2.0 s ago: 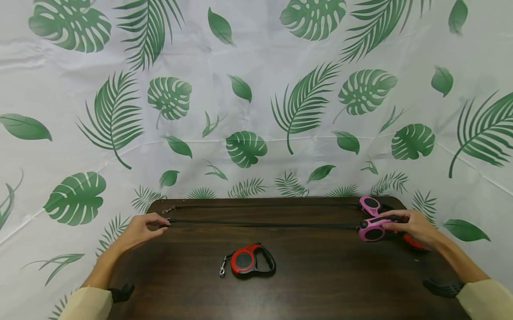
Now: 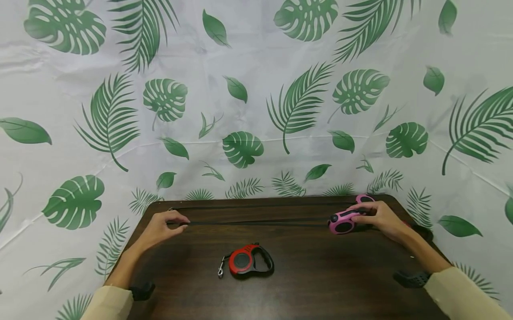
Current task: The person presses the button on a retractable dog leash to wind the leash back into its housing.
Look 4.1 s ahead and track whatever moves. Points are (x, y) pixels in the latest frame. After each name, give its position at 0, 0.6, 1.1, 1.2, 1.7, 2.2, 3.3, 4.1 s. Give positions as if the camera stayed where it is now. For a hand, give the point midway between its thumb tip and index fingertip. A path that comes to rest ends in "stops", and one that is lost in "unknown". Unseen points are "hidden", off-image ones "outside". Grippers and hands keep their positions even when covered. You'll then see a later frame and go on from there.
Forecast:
pink retractable dog leash: (349, 222) (341, 221) (334, 221) (333, 221) (326, 221) (319, 221) (302, 222) (289, 225)
left hand: (190, 224) (198, 223) (204, 223) (206, 223) (212, 223) (220, 222) (240, 223) (254, 225)
right hand: (353, 214) (344, 213) (338, 214) (336, 213) (330, 214) (323, 214) (305, 216) (292, 218)

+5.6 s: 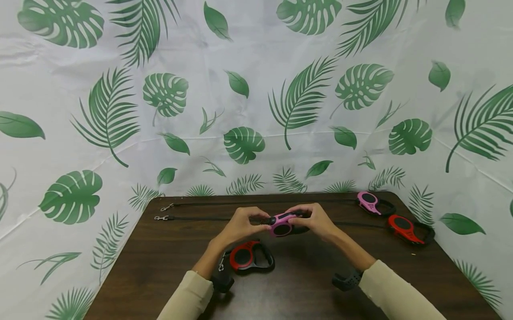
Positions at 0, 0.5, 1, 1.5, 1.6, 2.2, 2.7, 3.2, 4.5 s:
pink retractable dog leash: (289, 224) (293, 229) (300, 237) (304, 243) (304, 243) (302, 245) stops
left hand: (273, 224) (279, 228) (288, 234) (292, 238) (292, 239) (290, 242) (289, 245) (279, 237) (198, 214)
right hand: (289, 217) (293, 220) (300, 225) (304, 230) (305, 230) (304, 233) (306, 238) (314, 235) (368, 226)

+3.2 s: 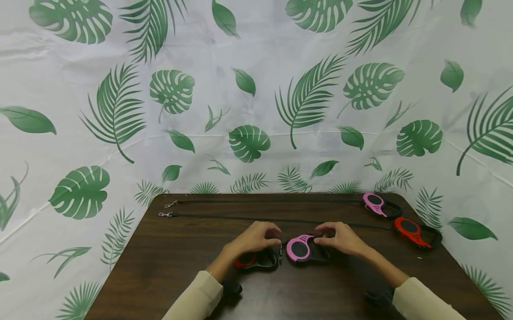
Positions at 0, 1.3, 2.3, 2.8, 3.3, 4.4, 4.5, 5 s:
left hand: (283, 237) (203, 211) (183, 213) (183, 215) (181, 217) (175, 224) (175, 223) (173, 219)
right hand: (318, 235) (374, 228) (411, 233) (415, 236) (413, 237) (414, 237) (414, 236) (416, 233)

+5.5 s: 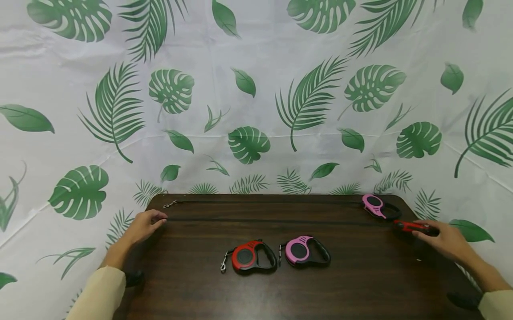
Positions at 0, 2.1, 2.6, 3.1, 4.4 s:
left hand: (169, 219) (157, 234) (155, 235) (153, 234) (164, 230)

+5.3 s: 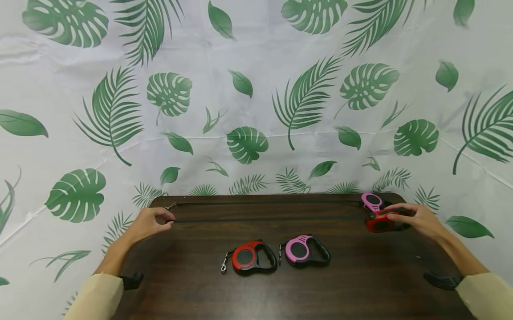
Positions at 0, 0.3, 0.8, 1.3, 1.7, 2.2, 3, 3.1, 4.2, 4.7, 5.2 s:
red retractable dog leash: (387, 222) (382, 222) (374, 220) (368, 220) (360, 220) (350, 217) (337, 216) (336, 216) (315, 213) (306, 214) (297, 214)
left hand: (176, 222) (180, 221) (185, 220) (190, 220) (195, 219) (203, 217) (212, 216) (214, 216) (225, 215) (229, 216) (234, 216)
right hand: (390, 213) (384, 211) (377, 210) (370, 211) (363, 211) (352, 210) (340, 208) (339, 208) (318, 206) (309, 206) (299, 207)

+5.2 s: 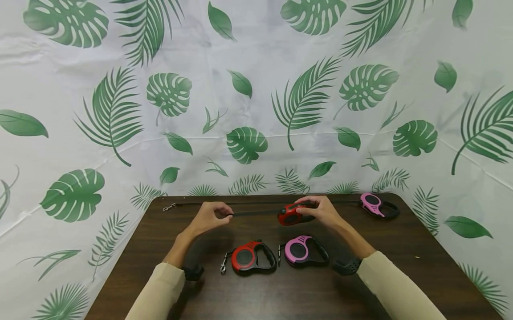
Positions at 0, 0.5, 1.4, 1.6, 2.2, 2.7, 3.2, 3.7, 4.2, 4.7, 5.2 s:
red retractable dog leash: (297, 214) (286, 215) (269, 219) (267, 220) (262, 222) (259, 223) (254, 224) stops
left hand: (234, 216) (240, 217) (248, 218) (249, 218) (247, 218) (247, 220) (244, 220) (243, 222) (241, 225) (235, 223) (212, 215)
right hand: (299, 207) (289, 207) (272, 210) (270, 212) (264, 212) (260, 212) (259, 212) (261, 215) (262, 219) (269, 217) (286, 216)

